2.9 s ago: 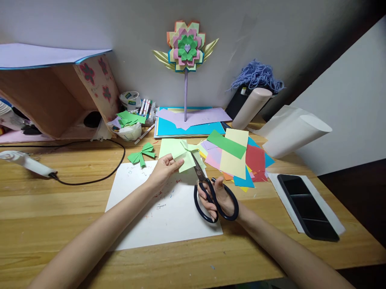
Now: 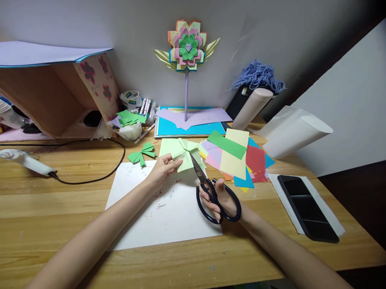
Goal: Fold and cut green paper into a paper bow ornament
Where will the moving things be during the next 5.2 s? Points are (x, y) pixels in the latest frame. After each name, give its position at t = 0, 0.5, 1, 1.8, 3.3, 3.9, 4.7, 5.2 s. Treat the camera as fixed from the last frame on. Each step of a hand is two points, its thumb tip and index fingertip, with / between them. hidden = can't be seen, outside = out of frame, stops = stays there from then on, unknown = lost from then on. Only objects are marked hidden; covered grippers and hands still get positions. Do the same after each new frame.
black-handled scissors: (206, 182) (203, 190) (222, 168) (231, 165) (206, 181) (206, 180) (205, 190) (204, 189)
folded light green paper: (185, 155) (180, 151) (183, 194) (198, 169) (173, 154) (176, 156) (175, 160) (175, 160)
left hand: (183, 161)/(179, 164) (173, 148)/(175, 149) (189, 181)/(190, 177) (196, 169)/(198, 170) (174, 154)/(170, 176) (179, 161)/(169, 178) (176, 164)/(167, 176) (176, 163)/(169, 178)
right hand: (220, 179)/(205, 198) (222, 183)/(200, 207) (202, 177)/(213, 176) (207, 171)/(218, 169) (194, 192)/(208, 186) (194, 192)/(207, 185) (217, 191)/(204, 207) (210, 194)/(207, 204)

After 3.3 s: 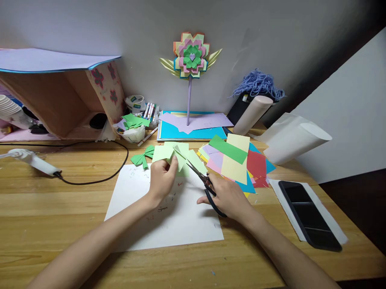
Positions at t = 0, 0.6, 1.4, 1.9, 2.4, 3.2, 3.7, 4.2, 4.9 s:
black-handled scissors: (207, 185) (208, 183) (208, 193) stops
folded light green paper: (176, 157) (179, 159) (178, 162) (178, 162) (179, 161) (180, 164) (179, 161) stops
left hand: (177, 157)/(172, 178) (181, 164)/(172, 181) (179, 167)/(170, 178) (179, 165)/(173, 180) (180, 162)/(176, 178) (181, 169)/(174, 183) (186, 161)/(184, 165) (186, 157)/(185, 157) (186, 159)/(185, 161)
right hand: (196, 196)/(210, 190) (196, 195)/(209, 189) (219, 194)/(206, 210) (213, 197)/(208, 208) (195, 204)/(208, 199) (214, 198)/(207, 207) (214, 198)/(209, 209) (215, 196)/(209, 211) (211, 195)/(208, 208)

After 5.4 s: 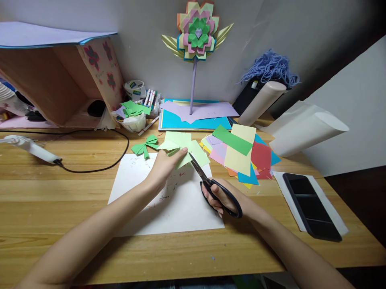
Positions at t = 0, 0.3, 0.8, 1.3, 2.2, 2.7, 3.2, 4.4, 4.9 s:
black-handled scissors: (209, 181) (208, 182) (209, 180) (209, 182) (208, 181) (208, 181) (208, 181) (209, 182) (236, 158)
folded light green paper: (180, 150) (179, 150) (180, 150) (182, 153) (181, 153) (181, 153) (182, 154) (182, 154) (187, 153)
left hand: (189, 148)/(188, 148) (188, 149)/(187, 148) (187, 148)/(187, 147) (192, 151)/(189, 150) (192, 152)/(190, 149) (191, 151)/(190, 152) (192, 153)/(191, 156) (191, 153)/(189, 150) (185, 151)/(186, 148)
right hand: (213, 185)/(208, 197) (211, 186)/(207, 196) (210, 185)/(209, 195) (219, 183)/(206, 198) (214, 185)/(207, 199) (213, 185)/(207, 198) (216, 185)/(206, 199) (211, 186)/(208, 199) (233, 158)/(228, 167)

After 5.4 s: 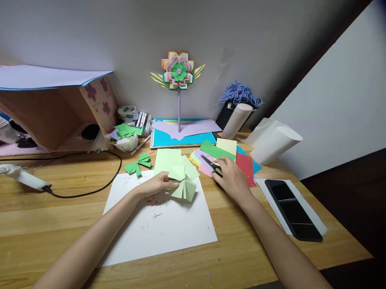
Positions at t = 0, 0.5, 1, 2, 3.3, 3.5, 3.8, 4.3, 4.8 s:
folded light green paper: (183, 183) (179, 191) (173, 188) (176, 189) (177, 196) (177, 195) (176, 193) (175, 192) (170, 190)
left hand: (180, 185)/(176, 189) (178, 197)/(176, 198) (174, 199)/(169, 188) (171, 190)/(176, 192) (171, 196)/(176, 198) (170, 194)/(176, 195) (174, 195)/(177, 194) (173, 192)/(170, 194) (178, 204)/(179, 202)
right hand: (213, 173)/(212, 164) (193, 192)/(185, 193) (181, 193)/(177, 194) (179, 190)/(180, 182) (182, 192)/(177, 194) (183, 190)/(179, 193) (182, 189)/(177, 190) (186, 206)/(183, 197) (183, 204)/(181, 202)

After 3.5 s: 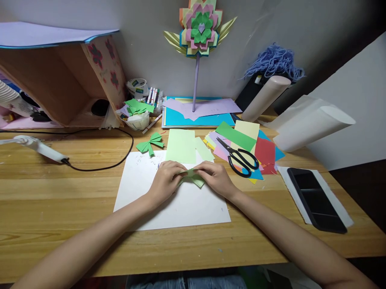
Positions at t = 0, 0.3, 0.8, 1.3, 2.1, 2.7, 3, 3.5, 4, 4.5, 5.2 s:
folded light green paper: (191, 176) (190, 174) (189, 173) (183, 170) (186, 169) (188, 168) (188, 169) (189, 168) (189, 169) (190, 169) (194, 164)
left hand: (183, 174)/(190, 176) (188, 175)/(190, 175) (187, 172)/(183, 174) (193, 184)/(193, 183) (191, 179)/(191, 182) (191, 177)/(187, 181) (189, 177)/(186, 181) (190, 176)/(188, 176) (189, 176)/(188, 177) (188, 176)/(188, 178) (191, 183)/(191, 182)
right hand: (197, 171)/(193, 174) (196, 170)/(191, 171) (201, 187)/(198, 178) (198, 184)/(196, 183) (201, 178)/(202, 179) (199, 176)/(202, 177) (199, 175)/(202, 177) (203, 176)/(200, 177) (205, 180)/(201, 182) (208, 172)/(201, 174) (201, 166)/(201, 162)

